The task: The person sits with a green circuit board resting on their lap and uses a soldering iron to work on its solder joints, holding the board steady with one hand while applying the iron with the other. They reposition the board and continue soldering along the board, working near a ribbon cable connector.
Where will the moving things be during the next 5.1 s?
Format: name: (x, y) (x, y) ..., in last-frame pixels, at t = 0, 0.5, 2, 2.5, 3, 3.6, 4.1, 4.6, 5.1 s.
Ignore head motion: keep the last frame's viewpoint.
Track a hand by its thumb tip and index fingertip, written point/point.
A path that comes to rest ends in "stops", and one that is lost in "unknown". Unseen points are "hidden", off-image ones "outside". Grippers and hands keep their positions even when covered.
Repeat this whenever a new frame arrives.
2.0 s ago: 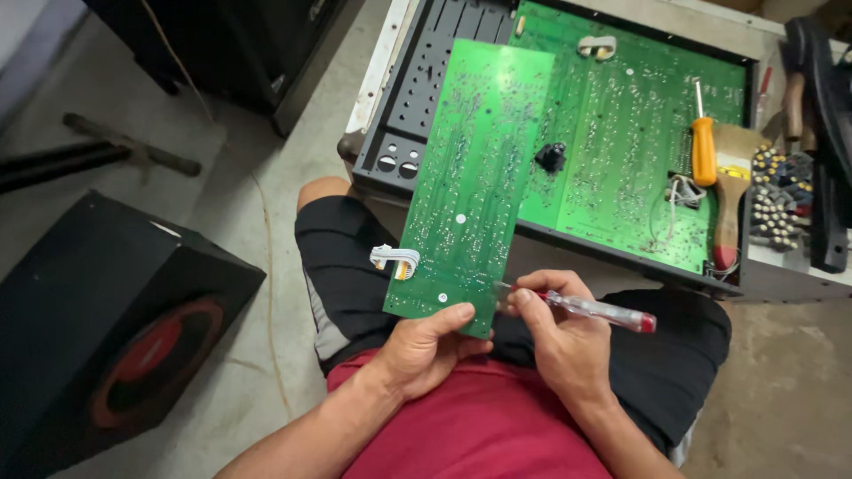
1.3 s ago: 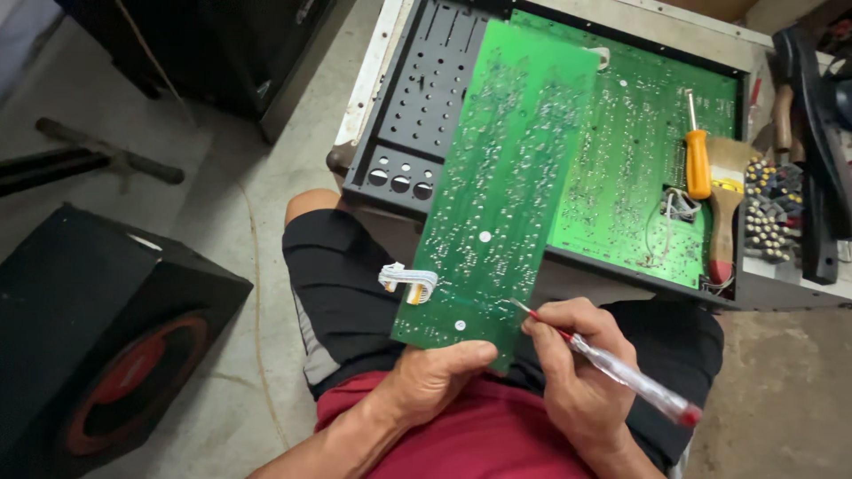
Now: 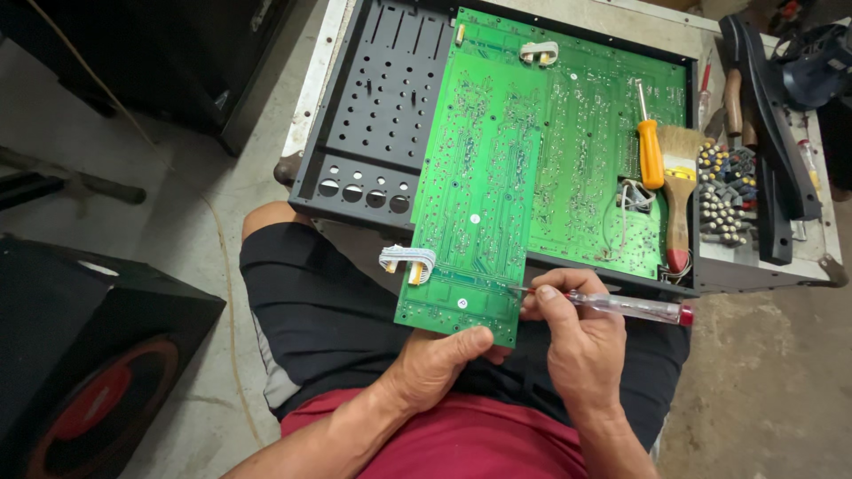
clear tester screwdriver with red cap: (603, 302) (600, 304) (597, 305) (609, 301) (563, 373) (584, 342) (581, 335) (589, 313) (592, 316)
right hand: (546, 289)/(540, 284) (539, 292)/(536, 286) (536, 295)/(533, 289) (560, 284)/(553, 273) (525, 324)/(533, 317) (539, 317)/(544, 311) (538, 312)/(542, 309) (553, 295)/(549, 292) (556, 297)/(554, 297)

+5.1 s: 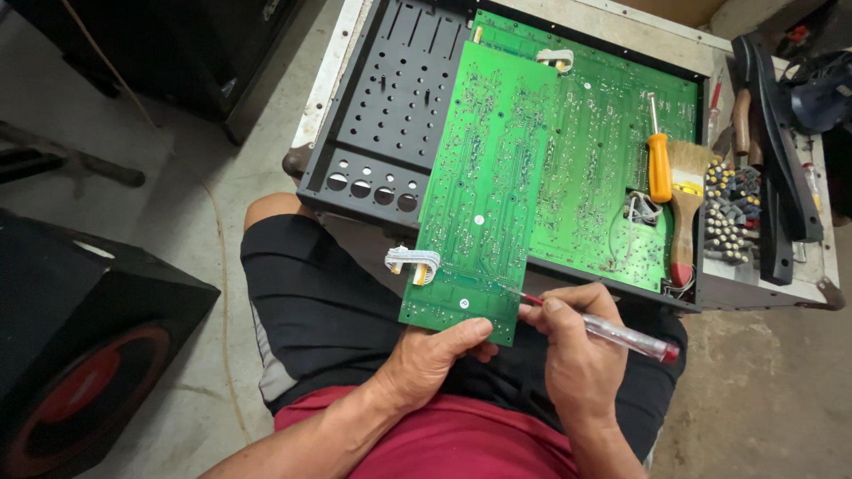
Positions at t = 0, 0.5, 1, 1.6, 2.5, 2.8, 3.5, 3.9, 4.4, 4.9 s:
clear tester screwdriver with red cap: (590, 322) (579, 332) (584, 334) (584, 331) (520, 378) (520, 374) (531, 379) (527, 363) (642, 303) (604, 307)
left hand: (483, 321)/(504, 309) (480, 325)/(491, 311) (478, 321)/(500, 308) (478, 320)/(494, 303) (477, 324)/(491, 318) (477, 324)/(490, 318) (478, 324)/(492, 315) (479, 323)/(492, 313) (475, 325)/(484, 309) (463, 314)/(481, 307)
right hand: (555, 301)/(553, 302) (538, 306)/(540, 304) (539, 307)/(544, 310) (546, 301)/(547, 292) (500, 348)/(500, 319) (501, 344)/(499, 318) (505, 337)/(508, 318) (507, 334)/(507, 311) (608, 282)/(617, 267) (572, 294)/(569, 284)

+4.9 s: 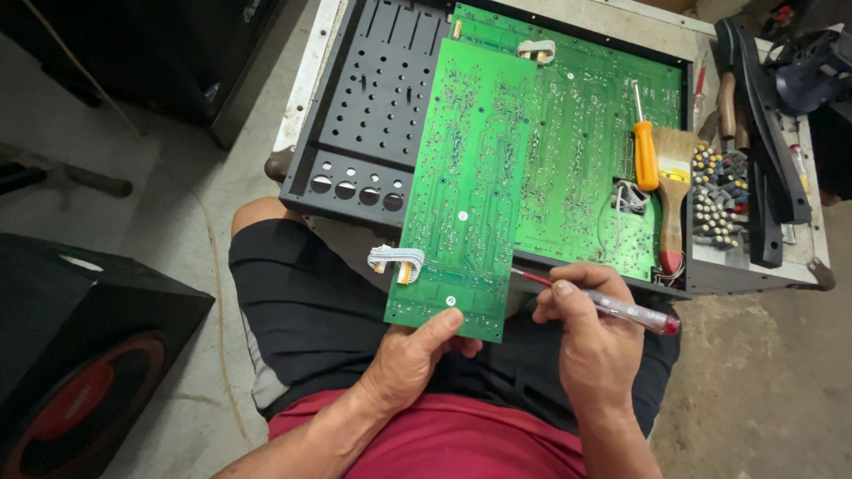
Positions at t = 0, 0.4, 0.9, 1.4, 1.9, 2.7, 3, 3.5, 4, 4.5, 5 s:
clear tester screwdriver with red cap: (596, 298) (590, 300) (598, 301) (590, 298) (597, 299) (572, 282) (582, 311) (511, 345) (503, 350) (497, 351) (490, 356)
right hand: (564, 286)/(561, 276) (557, 286)/(554, 280) (569, 284)/(564, 285) (562, 282)/(558, 283) (572, 280)/(568, 279) (570, 275)/(555, 271) (551, 294)/(559, 281) (492, 329)/(495, 312) (485, 335)/(488, 317) (480, 335)/(483, 316) (469, 335)/(478, 318)

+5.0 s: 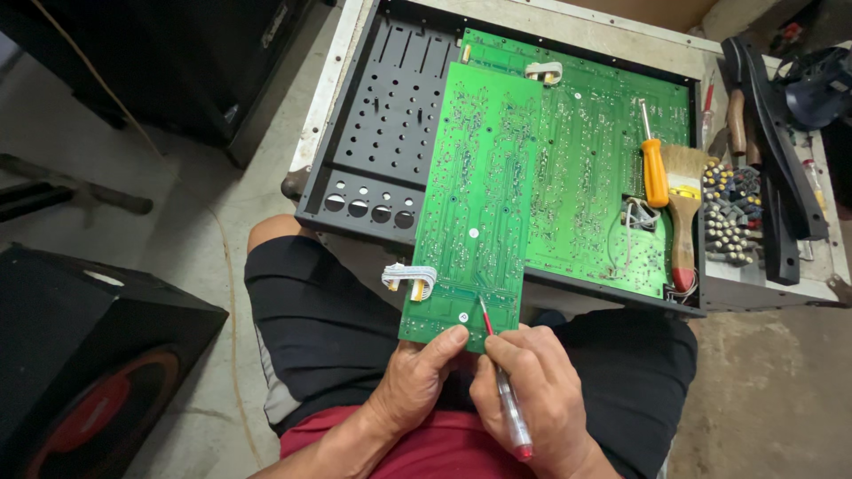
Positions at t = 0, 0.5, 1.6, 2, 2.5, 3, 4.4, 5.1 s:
clear tester screwdriver with red cap: (503, 381) (495, 382) (502, 382) (505, 381) (509, 369) (515, 385) (587, 325) (562, 350)
left hand: (457, 331)/(472, 318) (456, 332)/(471, 319) (458, 334)/(473, 321) (456, 335)/(470, 323) (458, 333)/(472, 315) (459, 335)/(477, 327) (463, 332)/(479, 321) (428, 322)/(440, 287)
right hand: (482, 358)/(491, 341) (474, 362)/(483, 343) (481, 362)/(490, 344) (483, 356)/(492, 343) (488, 348)/(499, 335) (492, 357)/(501, 346) (559, 301)/(571, 287) (534, 332)/(536, 314)

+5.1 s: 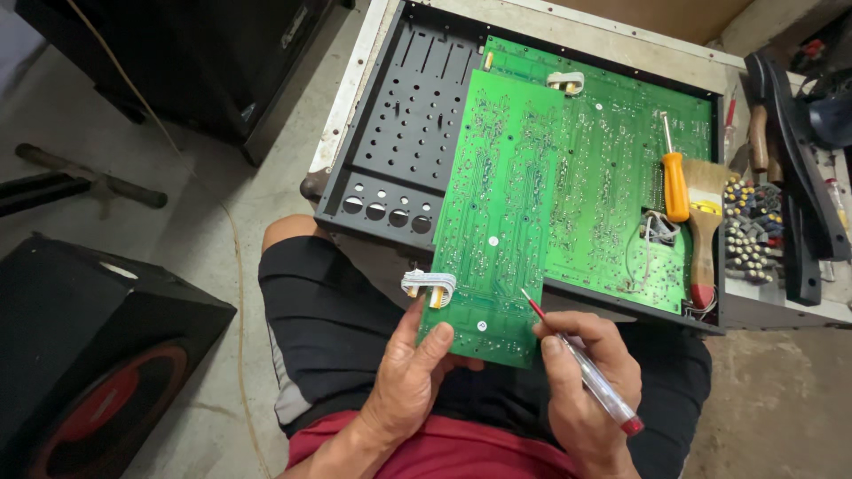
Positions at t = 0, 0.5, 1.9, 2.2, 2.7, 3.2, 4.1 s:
clear tester screwdriver with red cap: (579, 361) (564, 364) (593, 338) (591, 336) (592, 334) (587, 322) (592, 330)
left hand: (443, 326)/(455, 290) (443, 327)/(462, 296) (451, 324)/(471, 297) (451, 324)/(472, 299) (451, 324)/(474, 302) (449, 323)/(470, 302) (467, 340)/(476, 319)
right hand: (550, 340)/(553, 322) (540, 343)/(540, 332) (562, 322)/(565, 316) (558, 320)/(562, 315) (562, 316)/(565, 313) (575, 312)/(568, 305) (562, 317)/(564, 307)

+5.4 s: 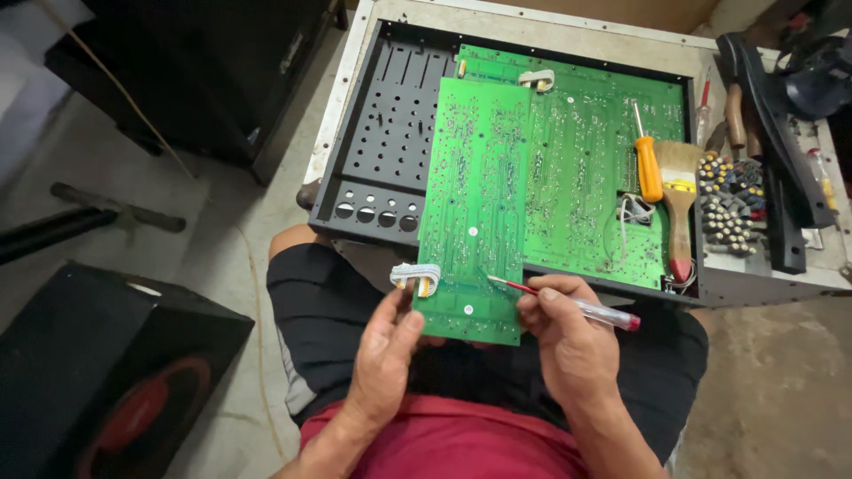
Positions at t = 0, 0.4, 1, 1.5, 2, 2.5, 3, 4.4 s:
narrow green circuit board with ribbon cable: (475, 209) (481, 212) (480, 208) (477, 203) (474, 203) (466, 193) (456, 175) (566, 136)
clear tester screwdriver with red cap: (564, 301) (563, 307) (563, 305) (567, 305) (566, 302) (590, 303) (499, 339) (610, 284)
left hand: (416, 313)/(425, 282) (447, 297)/(448, 283) (447, 296)/(446, 278) (440, 296)/(441, 282) (437, 294)/(443, 279) (433, 292)/(435, 281) (389, 254)/(409, 248) (545, 224)/(527, 188)
right hand: (549, 292)/(538, 282) (543, 298)/(535, 289) (543, 298)/(534, 287) (546, 296)/(537, 285) (547, 295)/(537, 284) (571, 285)/(569, 270) (469, 316)/(474, 302) (575, 270)/(587, 254)

